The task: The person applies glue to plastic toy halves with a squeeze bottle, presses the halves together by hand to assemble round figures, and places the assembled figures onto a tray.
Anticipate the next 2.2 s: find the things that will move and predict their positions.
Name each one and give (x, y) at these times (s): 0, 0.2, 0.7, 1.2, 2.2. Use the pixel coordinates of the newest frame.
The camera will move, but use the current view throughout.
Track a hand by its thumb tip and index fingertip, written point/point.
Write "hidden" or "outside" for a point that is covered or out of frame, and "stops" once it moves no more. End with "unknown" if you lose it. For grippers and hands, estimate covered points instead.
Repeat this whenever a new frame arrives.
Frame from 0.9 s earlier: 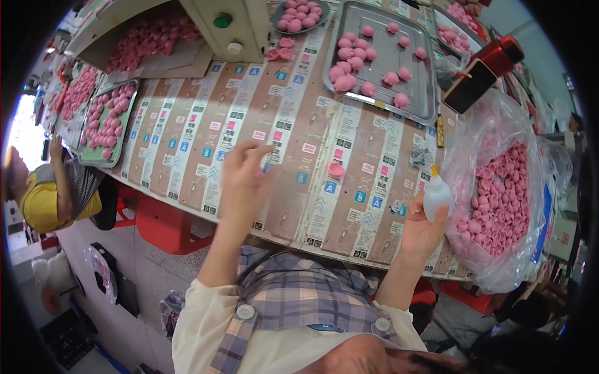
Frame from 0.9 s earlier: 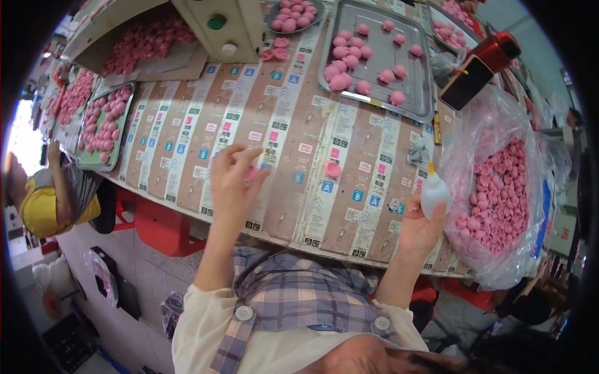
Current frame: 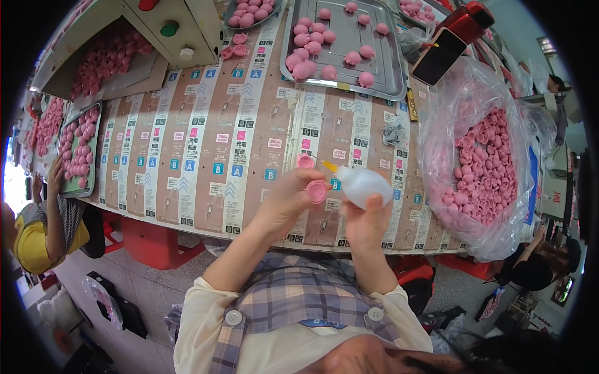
white squeeze glue bottle with yellow nozzle: (363, 186) (393, 193) (369, 207) stops
left hand: (315, 192)/(320, 175) (303, 190)/(320, 170) (302, 182)/(323, 173) (302, 184)/(321, 172) (310, 190)/(317, 171)
right hand: (377, 197)/(367, 171) (397, 208)/(403, 176) (353, 225)/(380, 194) (353, 226)/(382, 193) (355, 220)/(382, 190)

